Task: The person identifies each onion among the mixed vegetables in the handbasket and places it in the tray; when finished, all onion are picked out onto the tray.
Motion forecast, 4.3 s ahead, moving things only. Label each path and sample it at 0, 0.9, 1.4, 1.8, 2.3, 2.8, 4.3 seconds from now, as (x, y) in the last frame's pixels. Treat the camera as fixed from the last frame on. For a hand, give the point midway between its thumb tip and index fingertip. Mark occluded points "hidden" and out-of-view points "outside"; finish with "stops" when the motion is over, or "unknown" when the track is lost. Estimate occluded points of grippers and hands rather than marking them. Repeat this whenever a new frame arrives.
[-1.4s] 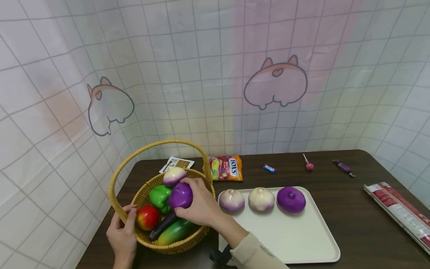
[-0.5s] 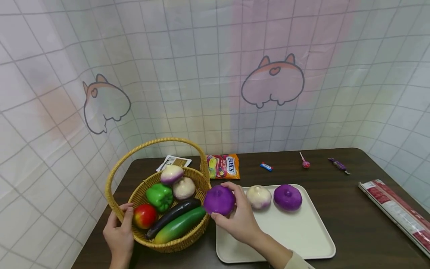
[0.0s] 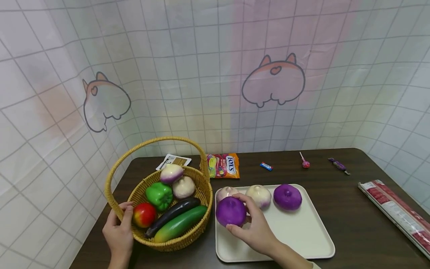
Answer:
purple onion: (230, 212) (230, 225) (228, 227) (229, 228) (231, 226) (231, 223) (236, 217)
right hand: (229, 206) (228, 221) (228, 221) (228, 221) (230, 218) (234, 212) (184, 190)

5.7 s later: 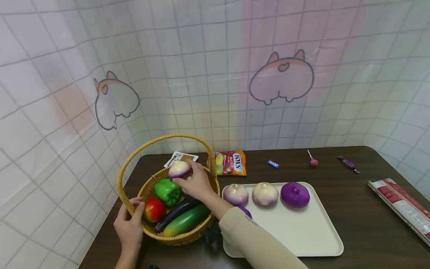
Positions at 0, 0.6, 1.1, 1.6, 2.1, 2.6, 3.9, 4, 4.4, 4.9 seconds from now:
white and purple onion: (179, 170) (179, 172) (177, 174) (177, 176) (181, 185) (195, 195) (235, 211) (238, 212) (252, 212) (278, 212)
right hand: (181, 167) (180, 167) (177, 170) (177, 172) (180, 180) (192, 190) (230, 206) (233, 207) (249, 206) (274, 205)

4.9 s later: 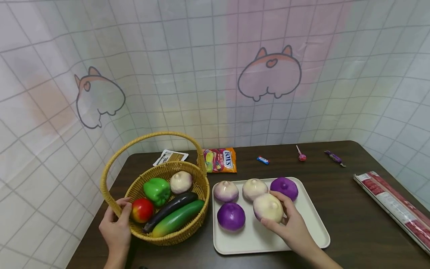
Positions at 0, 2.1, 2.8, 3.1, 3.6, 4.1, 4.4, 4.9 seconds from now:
right hand: (264, 201) (261, 211) (263, 207) (266, 205) (273, 197) (245, 194) (217, 199) (197, 200)

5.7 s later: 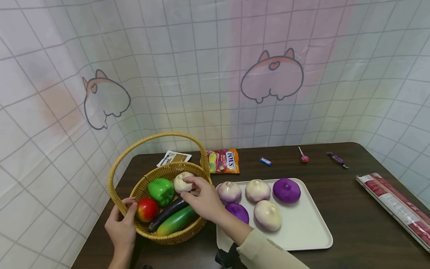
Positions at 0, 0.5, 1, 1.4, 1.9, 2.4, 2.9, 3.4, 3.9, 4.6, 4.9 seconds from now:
white and purple onion: (183, 182) (184, 183) (183, 182) (182, 182) (182, 182) (181, 183) (180, 183) (180, 181) (178, 183) (178, 196) (189, 201)
right hand: (183, 184) (180, 177) (180, 174) (179, 177) (179, 176) (178, 179) (178, 180) (177, 178) (176, 178) (177, 190) (186, 196)

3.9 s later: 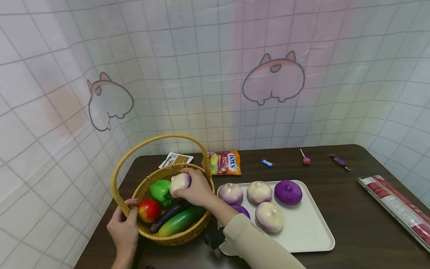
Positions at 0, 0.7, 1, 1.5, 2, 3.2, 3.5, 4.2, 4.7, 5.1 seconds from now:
white and purple onion: (180, 184) (180, 196) (191, 202) (215, 205) (248, 205) (310, 202) (314, 208) (314, 216) (307, 220) (305, 221)
right hand: (178, 179) (179, 191) (188, 197) (213, 199) (244, 199) (305, 194) (308, 200) (307, 208) (300, 212) (300, 214)

